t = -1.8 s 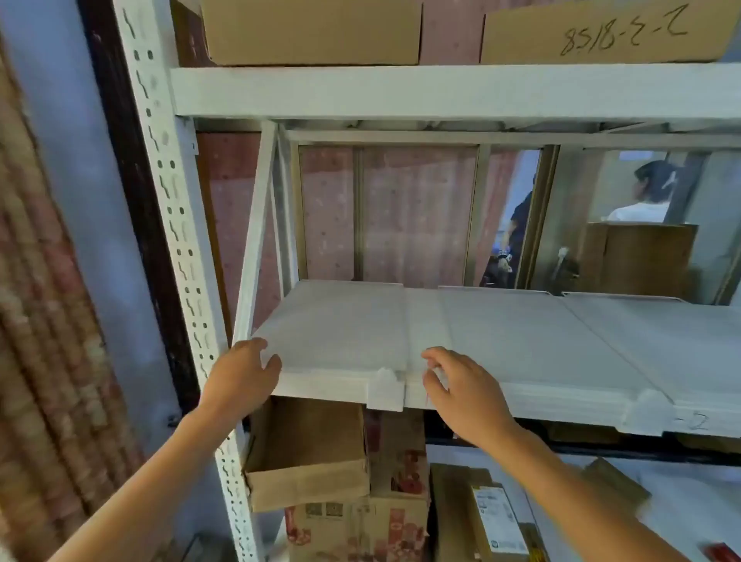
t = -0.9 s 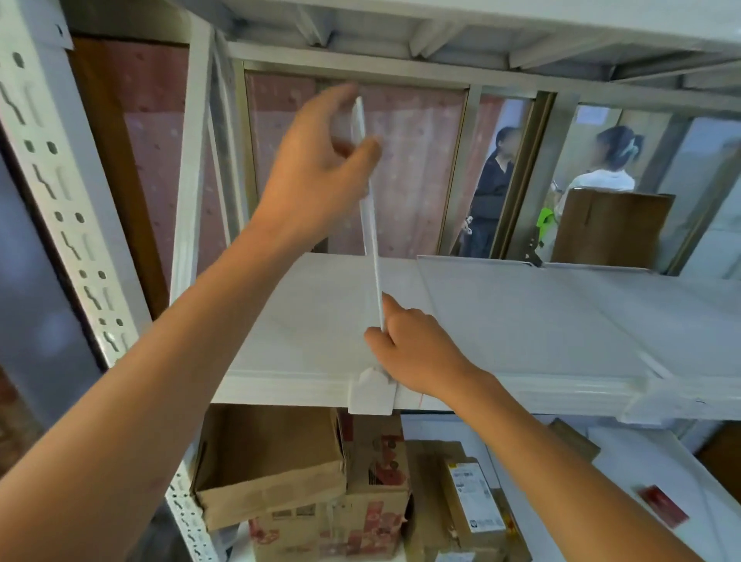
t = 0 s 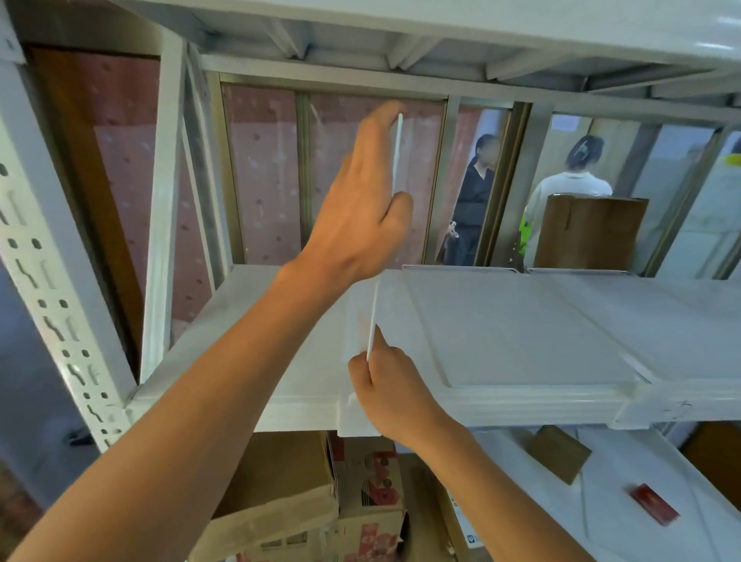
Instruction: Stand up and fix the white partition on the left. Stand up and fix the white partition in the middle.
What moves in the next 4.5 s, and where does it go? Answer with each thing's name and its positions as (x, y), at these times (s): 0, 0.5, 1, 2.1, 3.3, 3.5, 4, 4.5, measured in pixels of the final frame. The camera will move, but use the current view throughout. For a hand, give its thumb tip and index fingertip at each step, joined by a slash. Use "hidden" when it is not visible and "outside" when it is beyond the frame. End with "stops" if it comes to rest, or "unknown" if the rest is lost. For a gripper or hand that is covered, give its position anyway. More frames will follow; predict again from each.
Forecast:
white translucent partition panel: (383, 232) (382, 246) (376, 255) (328, 240) stops
white translucent partition panel: (507, 322) (507, 322) (507, 322) (505, 320) (630, 250) (631, 254) (630, 252) (623, 265)
left hand: (394, 195)/(391, 112) (388, 220)/(398, 145) (390, 219)/(404, 141) (487, 328)/(454, 319) outside outside outside outside
right hand: (356, 352)/(358, 326) (355, 359)/(359, 334) (346, 358)/(352, 328) (651, 357)/(634, 372) (659, 349)/(632, 326) (657, 354)/(635, 340) (649, 358)/(630, 343) (637, 366)/(618, 341)

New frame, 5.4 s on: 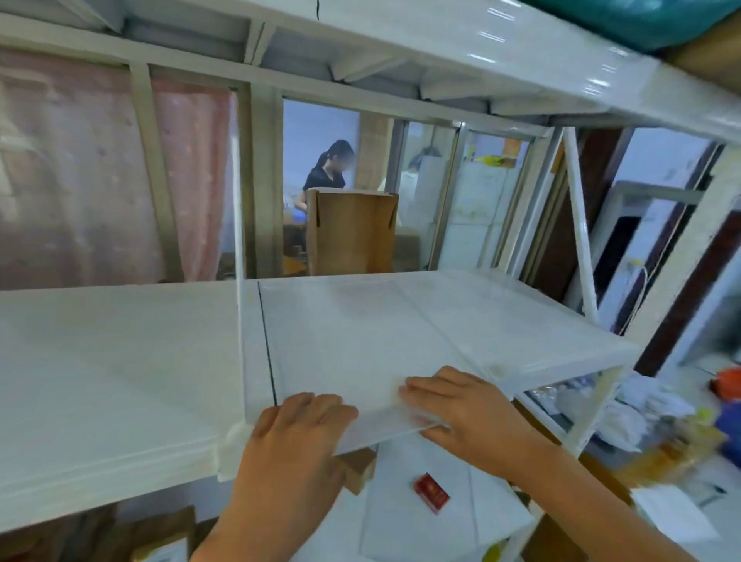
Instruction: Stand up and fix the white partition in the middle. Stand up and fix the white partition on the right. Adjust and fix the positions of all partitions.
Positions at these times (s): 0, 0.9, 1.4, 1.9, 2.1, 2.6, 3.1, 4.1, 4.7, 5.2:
white translucent partition panel: (353, 348) (447, 239) (440, 232) (440, 238) (437, 241) (441, 243) (423, 243) (423, 243) (483, 241) (466, 244)
left hand: (343, 489)/(355, 436) (571, 193)/(546, 142) (565, 195)/(544, 145) (560, 202)/(547, 151) (554, 204)/(547, 154) (563, 219)/(554, 179) (545, 308)/(504, 266) (511, 382)/(500, 346) (521, 396)/(522, 357) (283, 506)/(243, 478)
right hand: (419, 427)/(402, 393) (519, 320)/(505, 290) (513, 317)/(501, 282) (512, 322)/(501, 288) (510, 326)/(501, 289) (506, 337)/(500, 303) (561, 360)/(538, 319) (570, 374)/(543, 330) (578, 385)/(558, 332) (502, 457)/(504, 443)

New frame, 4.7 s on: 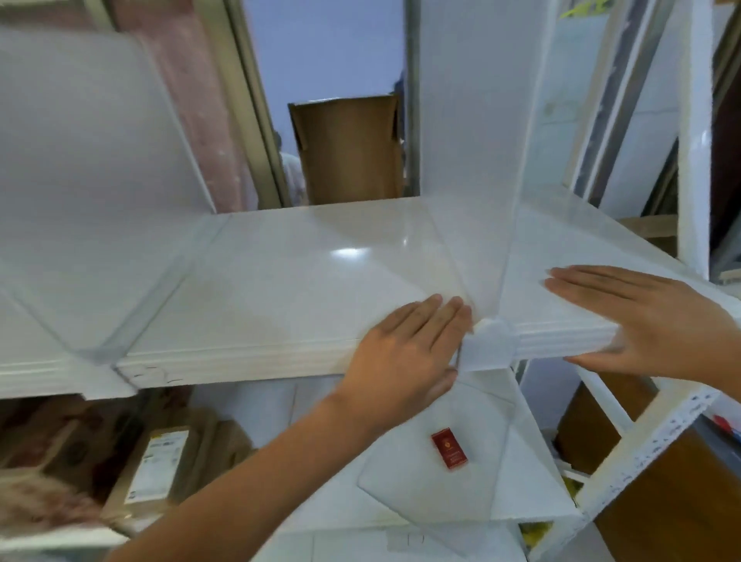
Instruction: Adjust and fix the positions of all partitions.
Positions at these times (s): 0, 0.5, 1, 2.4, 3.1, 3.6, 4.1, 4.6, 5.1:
white translucent partition panel: (98, 185) (98, 185) (98, 185) (98, 192) (119, 203) (130, 193) (183, 179) (173, 201) (192, 218)
white translucent partition panel: (480, 139) (434, 158) stops
left hand: (447, 366)/(457, 312) (68, 449)/(42, 415) (69, 410)/(63, 347) (63, 397)/(47, 352) (66, 389)/(52, 347) (61, 392)/(51, 349) (98, 380)/(101, 350) (107, 383)/(118, 341) (104, 395)/(107, 332)
right hand: (561, 360)/(547, 275) (370, 444)/(396, 425) (219, 387)/(232, 301) (232, 379)/(238, 299) (238, 376)/(253, 301) (244, 379)/(245, 302) (242, 375)/(240, 300) (203, 391)/(213, 316) (156, 372)/(164, 338)

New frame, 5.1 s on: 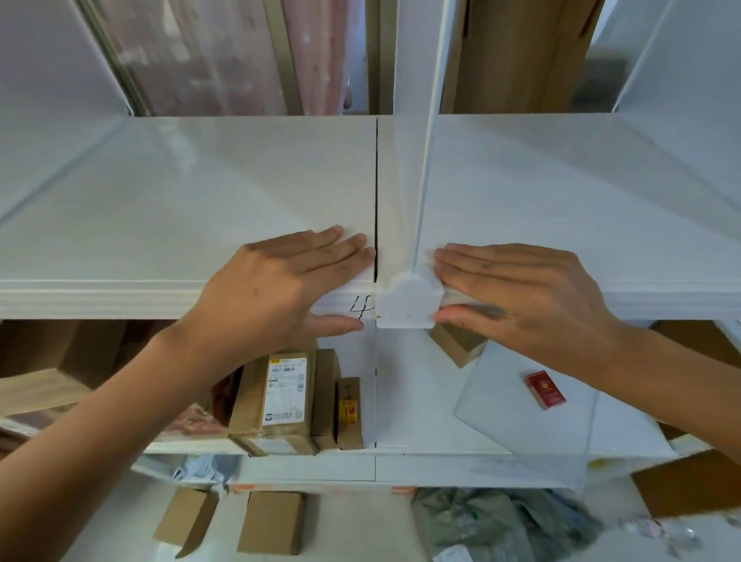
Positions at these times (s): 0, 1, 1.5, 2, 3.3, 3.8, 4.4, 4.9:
white translucent partition panel: (46, 93) (46, 93) (46, 93) (46, 93) (46, 93) (46, 93) outside outside
white translucent partition panel: (419, 116) (389, 88) (396, 108) (380, 136) (426, 38) stops
left hand: (358, 317)/(360, 247) (361, 325)/(364, 251) (370, 318)/(365, 248) (350, 309)/(344, 249) (350, 338)/(340, 251) outside outside outside
right hand: (442, 300)/(444, 262) (429, 312)/(418, 266) (425, 315)/(415, 251) (406, 309)/(406, 261) (401, 322)/(414, 291) (26, 341)/(39, 263) (97, 336)/(63, 235) (111, 323)/(110, 227)

